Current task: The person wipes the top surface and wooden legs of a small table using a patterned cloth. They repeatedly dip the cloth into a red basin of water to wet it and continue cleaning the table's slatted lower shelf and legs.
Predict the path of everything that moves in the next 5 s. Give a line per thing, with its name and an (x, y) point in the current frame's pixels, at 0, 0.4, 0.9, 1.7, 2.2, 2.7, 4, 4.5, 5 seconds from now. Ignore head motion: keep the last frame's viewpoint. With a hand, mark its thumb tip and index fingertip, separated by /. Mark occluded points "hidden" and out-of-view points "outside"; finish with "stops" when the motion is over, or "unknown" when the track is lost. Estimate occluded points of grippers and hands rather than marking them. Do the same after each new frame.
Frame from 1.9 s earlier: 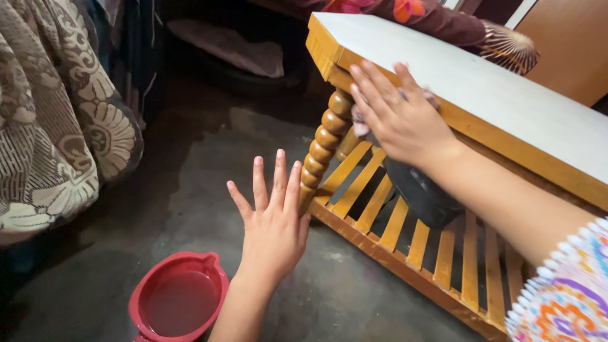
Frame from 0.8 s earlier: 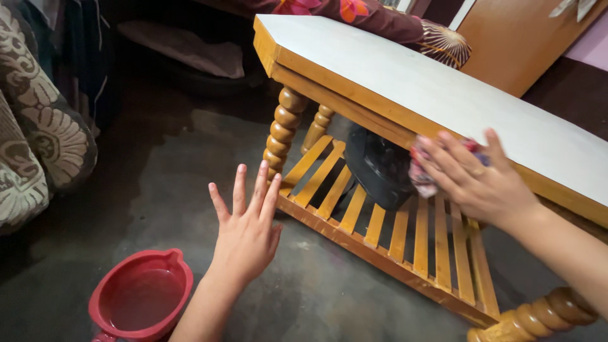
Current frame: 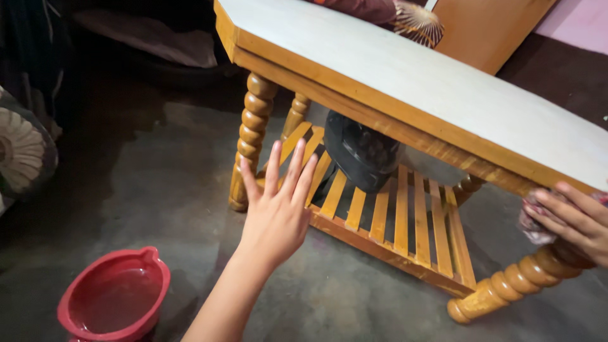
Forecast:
red patterned cloth: (546, 217) (496, 185) (496, 174) outside outside outside outside (583, 169) outside
left hand: (304, 210)/(310, 156) (375, 171)/(368, 113) (439, 175)/(440, 114) (481, 131)/(473, 108) (475, 131)/(466, 112) (481, 130)/(467, 112) (471, 134)/(463, 111) (467, 133)/(466, 108) (449, 137)/(459, 113)
right hand: (520, 227)/(504, 200) (501, 200)/(473, 179) (501, 184)/(473, 163) outside outside outside outside (529, 151)/(554, 134) outside

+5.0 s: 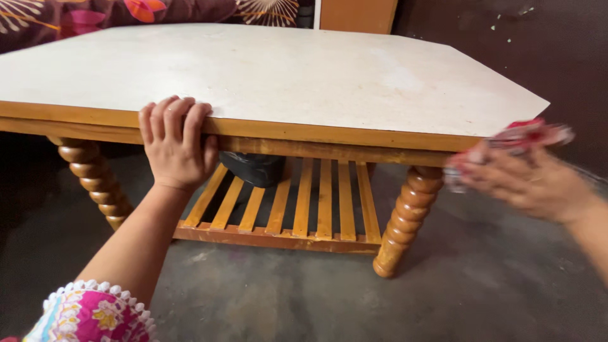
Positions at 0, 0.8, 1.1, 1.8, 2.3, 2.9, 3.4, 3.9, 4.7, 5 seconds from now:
red patterned cloth: (503, 147) (340, 144) (283, 138) (67, 117) (23, 89) (82, 123) (176, 270) (274, 315) (427, 176) (408, 207)
left hand: (213, 133)/(205, 107) (215, 136)/(210, 102) (176, 194)/(147, 144) (9, 231)/outside (20, 244)/outside (29, 256)/outside (199, 293)/(189, 231) (262, 332)/(273, 296) (362, 255)/(376, 219) (357, 253)/(373, 218)
right hand: (493, 183)/(459, 172) (310, 167)/(271, 153) (255, 150)/(217, 127) (17, 123)/outside outside (63, 157)/(47, 152) (165, 231)/(156, 217) (294, 316)/(272, 299) (414, 191)/(411, 178) (383, 221)/(380, 211)

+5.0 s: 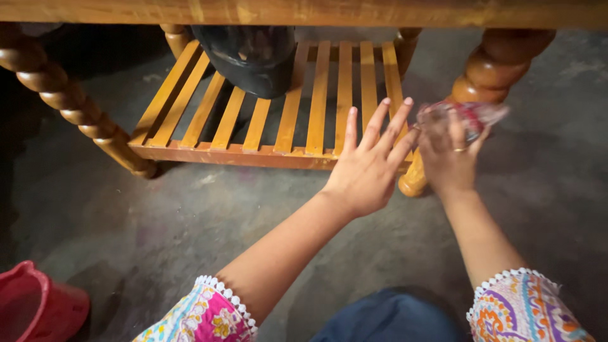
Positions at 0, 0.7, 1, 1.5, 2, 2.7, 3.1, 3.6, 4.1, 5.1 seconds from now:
red patterned cloth: (461, 120) (479, 67) (527, 59) (500, 63) (469, 132) (462, 150) (444, 167) (426, 189) (443, 181) (423, 197)
left hand: (390, 176)/(414, 129) (372, 184)/(399, 140) (366, 182)/(391, 137) (369, 182)/(392, 139) (323, 181)/(340, 141) (316, 177)/(326, 142) (338, 197)/(338, 137) (341, 200)/(337, 139) (340, 201)/(337, 138) (331, 175)/(329, 142)
right hand: (423, 141)/(421, 127) (461, 85)/(532, 39) (540, 64)/(602, 62) (471, 81)/(490, 65) (462, 151)/(456, 134) (444, 168)/(434, 158) (434, 187)/(418, 171) (406, 200)/(399, 187) (436, 204)/(424, 190) (416, 210)/(407, 201)

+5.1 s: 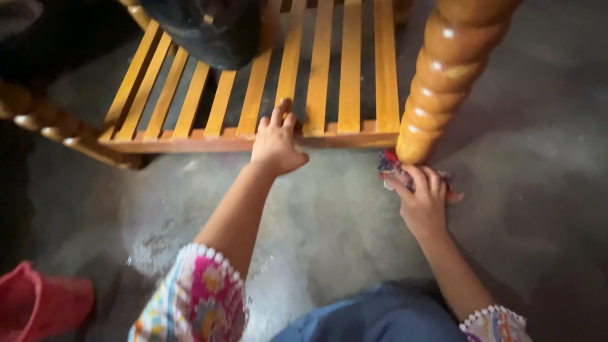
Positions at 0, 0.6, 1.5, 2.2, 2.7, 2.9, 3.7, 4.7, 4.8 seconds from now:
red patterned cloth: (409, 175) (415, 166) (256, 192) outside outside outside outside outside outside
left hand: (300, 158)/(296, 121) (298, 149)/(296, 120) (11, 226)/outside outside (10, 223)/outside (16, 225)/outside (15, 224)/outside (14, 221)/outside (15, 218)/outside
right hand: (401, 189)/(389, 180) (431, 164)/(441, 156) (273, 198)/(255, 174) outside outside outside outside outside outside

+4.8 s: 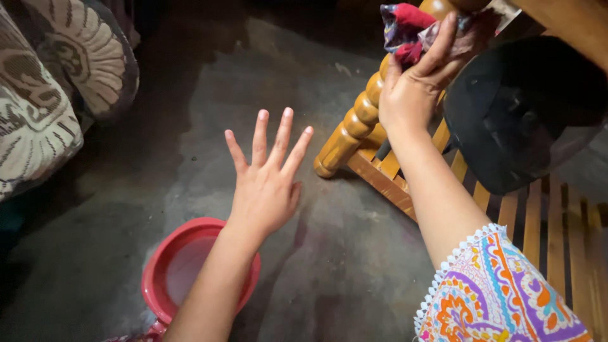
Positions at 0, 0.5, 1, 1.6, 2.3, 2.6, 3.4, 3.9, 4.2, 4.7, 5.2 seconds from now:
red patterned cloth: (423, 34) (400, 89) (417, 56) (350, 150) (395, 85) (375, 73) (389, 114) (386, 109) (357, 101) (386, 120) (376, 89)
left hand: (295, 186)/(309, 129) (299, 191)/(300, 129) (295, 195)/(298, 137) (298, 199)/(297, 141) (299, 198)/(297, 142) (299, 200)/(298, 145) (300, 198)/(296, 144) (297, 195)/(296, 142) (299, 193)/(295, 138) (303, 191)/(296, 123) (304, 187)/(290, 119)
right hand: (390, 63)/(452, 31) (393, 120)/(418, 76) (374, 94)/(379, 48) (343, 174)/(325, 149) (390, 117)/(367, 102) (355, 104)/(327, 89) (402, 144)/(366, 134) (380, 140)/(348, 123) (345, 122)/(331, 99) (387, 137)/(361, 134) (375, 83)/(413, 26)

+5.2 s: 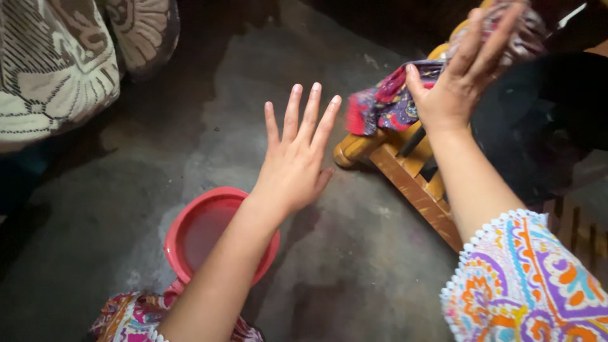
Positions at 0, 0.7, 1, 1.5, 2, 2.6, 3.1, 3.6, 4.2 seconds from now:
red patterned cloth: (418, 85) (408, 100) (387, 97) (388, 104) (405, 136) (386, 174) (355, 166) (353, 161) (379, 181)
left hand: (331, 173)/(335, 98) (332, 172)/(328, 98) (335, 176)/(332, 103) (334, 177)/(333, 107) (334, 180)/(333, 110) (331, 184)/(330, 114) (335, 179)/(325, 110) (327, 182)/(317, 111) (339, 189)/(324, 120)
right hand: (416, 80)/(475, 24) (482, 23)/(539, 29) (419, 41)/(506, 51) (388, 69)/(477, 78) (362, 128)/(416, 124) (380, 166)/(390, 146) (349, 160)/(343, 148) (338, 171)/(337, 155) (376, 186)/(373, 178)

